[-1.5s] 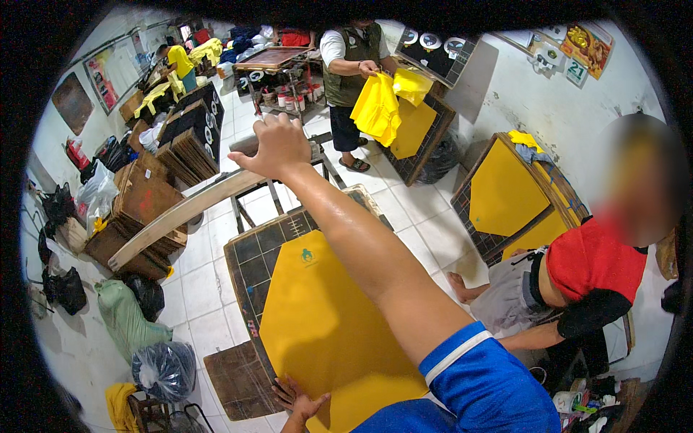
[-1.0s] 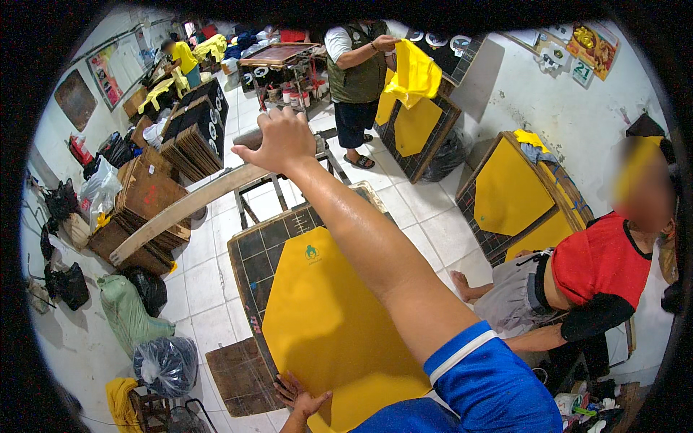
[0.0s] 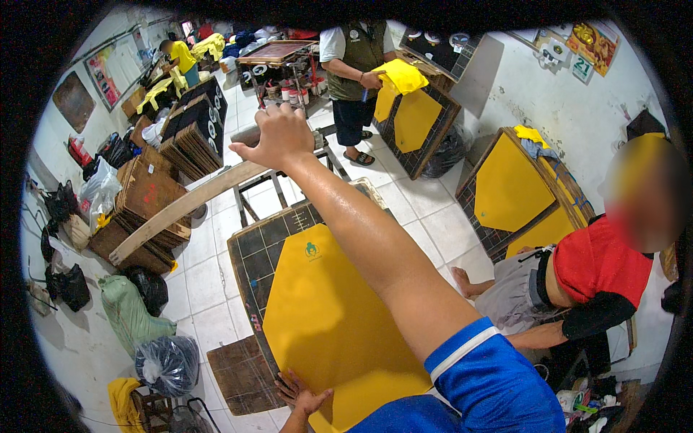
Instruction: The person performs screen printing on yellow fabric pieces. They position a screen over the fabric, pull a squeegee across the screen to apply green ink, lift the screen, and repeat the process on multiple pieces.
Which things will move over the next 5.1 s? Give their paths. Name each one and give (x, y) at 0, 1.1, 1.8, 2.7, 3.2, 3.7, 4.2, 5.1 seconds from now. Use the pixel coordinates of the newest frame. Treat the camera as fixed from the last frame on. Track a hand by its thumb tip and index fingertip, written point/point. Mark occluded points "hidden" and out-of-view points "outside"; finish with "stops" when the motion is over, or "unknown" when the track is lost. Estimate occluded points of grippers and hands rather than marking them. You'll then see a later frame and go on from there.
screen printing frame: (208, 189) (208, 190) (205, 181) (209, 173) stops
small squeegee: (249, 135) (249, 135) (248, 125) stops
left hand: (334, 393)/(286, 372) (335, 393)/(287, 371) (335, 394)/(288, 372) (314, 396)/(275, 388) (292, 382)/(274, 388) stops
right hand: (236, 149)/(264, 125) (236, 149)/(265, 125) (231, 139)/(262, 113) stops

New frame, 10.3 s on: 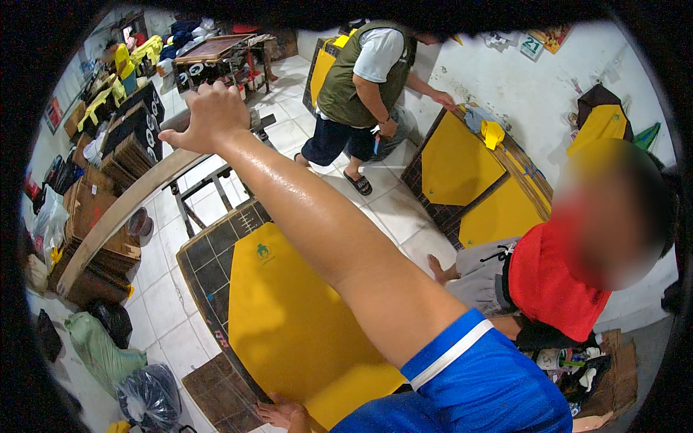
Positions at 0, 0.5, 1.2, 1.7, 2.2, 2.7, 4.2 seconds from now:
screen printing frame: (148, 184) (148, 186) (147, 185) (140, 183) (76, 263) (82, 262) (114, 225)
left hand: (271, 394)/(257, 402) (270, 392)/(255, 403) (273, 392)/(257, 404) (278, 393)/(263, 402) (279, 395)/(267, 405) (281, 399)/(265, 409) (285, 395)/(268, 406)
right hand: (166, 141)/(194, 105) (165, 142)/(194, 107) (165, 141)/(196, 108) (166, 133)/(202, 104) (162, 125)/(195, 99) (166, 122)/(199, 92) (156, 112)/(191, 89)

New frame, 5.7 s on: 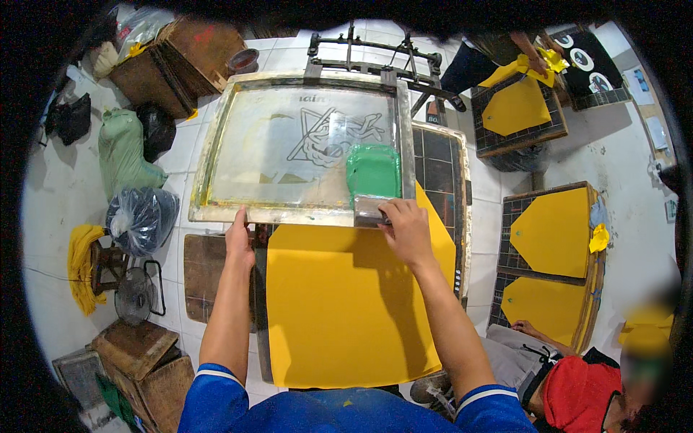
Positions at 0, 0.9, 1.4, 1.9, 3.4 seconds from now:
screen printing frame: (303, 149) (309, 148) (311, 147) (313, 149) (300, 163)
small squeegee: (375, 209) (372, 212) (372, 212) (372, 212) (373, 142)
left hand: (242, 207)/(249, 210) (247, 208)/(245, 218) (244, 209)/(247, 214) (246, 210)/(250, 219) (256, 210)/(253, 217)
right hand: (384, 226)/(383, 208) (376, 231)/(376, 212) (376, 231)/(376, 211) (376, 232)/(376, 210) (388, 148)/(381, 134)

